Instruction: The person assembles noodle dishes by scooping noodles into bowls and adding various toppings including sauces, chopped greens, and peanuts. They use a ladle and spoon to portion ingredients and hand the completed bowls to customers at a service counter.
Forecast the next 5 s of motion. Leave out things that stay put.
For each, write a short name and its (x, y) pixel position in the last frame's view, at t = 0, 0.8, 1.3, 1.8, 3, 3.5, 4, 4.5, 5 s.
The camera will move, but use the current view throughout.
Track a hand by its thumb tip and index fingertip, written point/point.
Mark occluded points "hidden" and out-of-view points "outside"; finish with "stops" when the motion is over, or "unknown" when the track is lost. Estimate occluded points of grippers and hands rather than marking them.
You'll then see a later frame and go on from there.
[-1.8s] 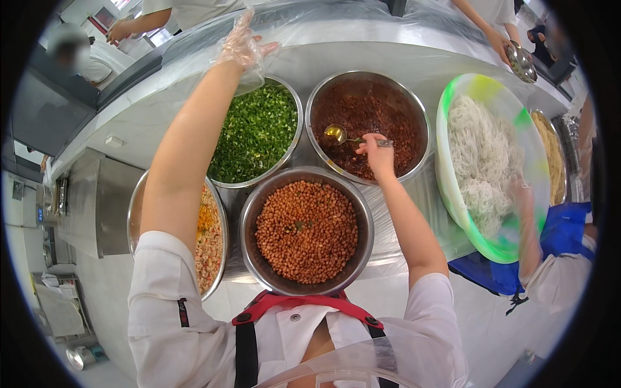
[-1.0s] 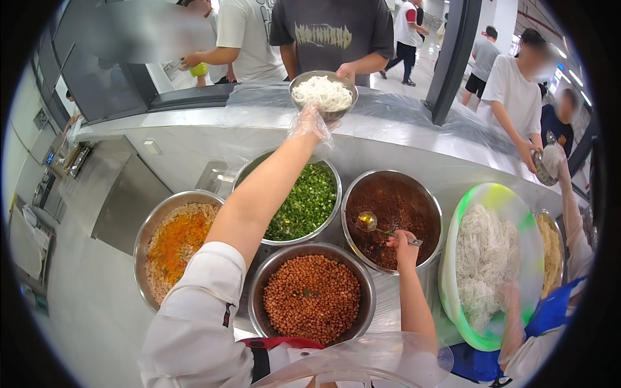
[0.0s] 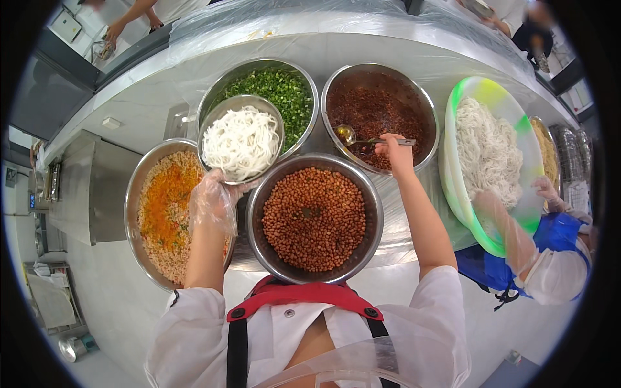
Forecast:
metal ladle: (365, 142) (382, 132) (348, 172) (346, 139) (337, 222) (290, 186) (279, 102) (281, 107) (190, 182)
steel bowl of white noodles: (241, 139) (300, 167) (310, 154) (299, 148) (225, 167) (249, 172) (210, 168) (197, 175) (185, 188)
left hand: (227, 174)/(232, 151) (282, 198)/(281, 166) (294, 182)/(293, 152) (284, 181)/(286, 150) (218, 200)/(224, 174) (237, 204)/(246, 177) (206, 202)/(211, 178) (196, 207)/(198, 185) (187, 217)/(185, 195)
right hand: (386, 135)/(380, 137) (407, 130)/(402, 130) (360, 217)/(351, 205) (365, 203)/(362, 193) (351, 221)/(346, 220) (322, 228)/(316, 217) (288, 117)/(284, 115) (292, 94)/(291, 97) (226, 203)/(212, 206)

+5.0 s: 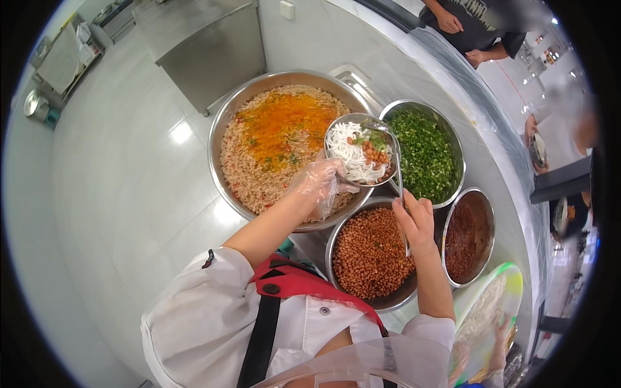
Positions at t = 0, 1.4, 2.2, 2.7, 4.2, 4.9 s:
metal ladle: (399, 165) (320, 147) (461, 236) (470, 236) (409, 167) (431, 156)
steel bowl of white noodles: (361, 149) (290, 136) (395, 34) (399, 12) hidden hidden
steel bowl of white noodles: (538, 150) (538, 150) (538, 150) (538, 150) (394, 133) (373, 138)
left hand: (342, 170)/(344, 148) (272, 161)/(276, 141) (385, 30)/(394, 31) outside/(391, 1) (327, 141)/(332, 125) (335, 156)/(337, 131)
right hand: (403, 206)/(402, 199) (332, 178)/(325, 162) (474, 253)/(470, 248) (474, 242)/(471, 240) (407, 169)/(409, 172) (441, 178)/(437, 172)

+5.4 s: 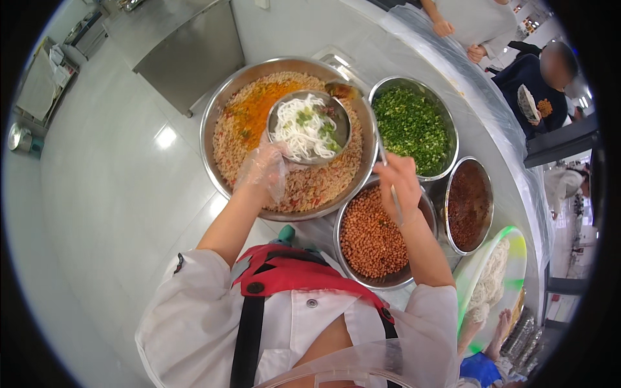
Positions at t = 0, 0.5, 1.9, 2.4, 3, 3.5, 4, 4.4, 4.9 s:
metal ladle: (378, 144) (325, 164) (479, 209) (457, 202) (458, 206) (462, 217) (466, 211) stops
steel bowl of white noodles: (309, 127) (232, 138) (483, 92) (484, 49) (526, 70) stops
steel bowl of white noodles: (528, 105) (528, 105) (528, 105) (528, 105) (528, 105) (496, 101) (488, 115) (457, 139) (444, 174)
left hand: (287, 151)/(281, 123) (227, 164)/(221, 141) (417, 55)/(421, 55) (442, 15)/(436, 17) (497, 91)/(474, 85) (480, 91)/(476, 89) (450, 103)/(449, 94) (405, 135)/(403, 119) (397, 178)/(394, 158)
right hand: (382, 172)/(380, 163) (330, 172)/(330, 169) (488, 217)/(484, 214) (455, 207)/(455, 206) (466, 214)/(461, 212) (469, 224)/(464, 222) (474, 218)/(469, 216) (463, 219)/(464, 218) (480, 223)/(475, 221)

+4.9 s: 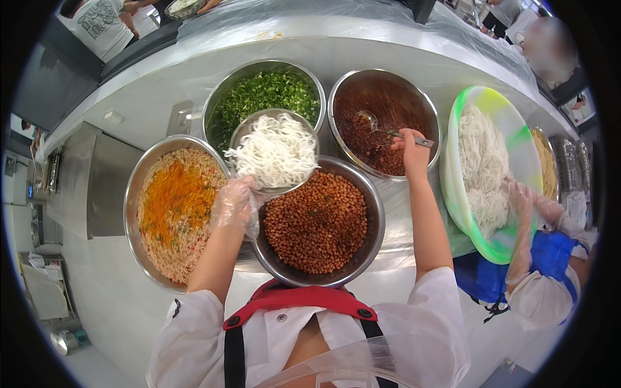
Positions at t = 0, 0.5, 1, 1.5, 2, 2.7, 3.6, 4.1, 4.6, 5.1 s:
metal ladle: (386, 133) (314, 172) (275, 145) (281, 128) (320, 224) (302, 210) (201, 169) (168, 181) (176, 171) (389, 150)
steel bowl of white noodles: (275, 150) (254, 162) (174, 194) (169, 207) (176, 213) (186, 233) (152, 252) (151, 240) (148, 205) (161, 46)
left hand: (256, 185)/(252, 164) (256, 189)/(252, 164) (189, 225)/(183, 204) (183, 237)/(179, 219) (186, 241)/(186, 223) (202, 254)/(195, 228) (172, 275)/(159, 259) (170, 257)/(161, 243) (165, 224)/(160, 201) (154, 64)/(164, 50)
right hand: (406, 131)/(401, 132) (331, 210)/(322, 204) (277, 142)/(278, 140) (293, 115)/(291, 119) (326, 230)/(327, 229) (331, 224)/(326, 219) (208, 172)/(207, 171) (173, 169)/(175, 171) (209, 202)/(193, 198) (415, 162)/(407, 160)

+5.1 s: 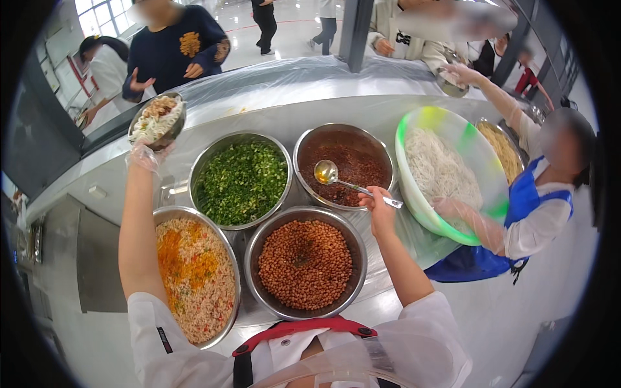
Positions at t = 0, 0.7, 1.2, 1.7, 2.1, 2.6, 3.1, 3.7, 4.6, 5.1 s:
metal ladle: (352, 186) (362, 176) (345, 181) (359, 177) (337, 233) (309, 275) (325, 260) (321, 261) (326, 258) (335, 257)
steel bowl of white noodles: (157, 121) (155, 89) (141, 80) stops
left hand: (150, 137)/(154, 125) (142, 87)/(151, 84) (181, 139)/(187, 139) (179, 190)/(191, 184) (182, 227)/(191, 220) (181, 253)/(190, 246) (180, 253)/(191, 242) (199, 225)/(211, 219) (208, 203)/(216, 196) (223, 173)/(229, 170)
right hand: (375, 189)/(368, 189) (369, 180)/(366, 180) (349, 185)/(349, 184) (375, 173)/(371, 175) (360, 225)/(354, 228) (319, 279)/(316, 277) (339, 257)/(336, 259) (338, 257)/(333, 260) (342, 254)/(336, 257) (351, 254)/(346, 255)

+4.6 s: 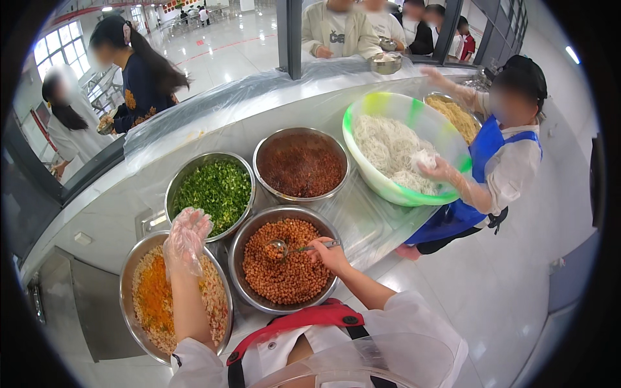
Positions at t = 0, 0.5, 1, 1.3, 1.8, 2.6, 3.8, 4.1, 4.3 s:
metal ladle: (301, 248) (308, 245) (311, 241) (312, 237) (315, 231) (313, 215) (218, 200) (236, 176) (222, 191)
steel bowl of white noodles: (385, 64) (385, 64) (385, 64) (385, 64) (385, 64) (196, 151) (221, 211) (207, 230) (206, 237)
left hand: (182, 217)/(188, 211) (191, 188)/(195, 185) (190, 172)/(196, 171) (184, 145)/(193, 150) (196, 114)/(194, 127) (192, 167)/(192, 159) (201, 248)/(192, 239) (193, 258)/(178, 256) (190, 262)/(174, 259)
right hand: (314, 241)/(310, 245) (322, 239)/(318, 242) (325, 234)/(321, 237) (328, 229)/(324, 232) (333, 222)/(329, 225) (333, 200)/(330, 205) (245, 216)/(239, 211) (257, 163)/(250, 168) (244, 177)/(237, 182)

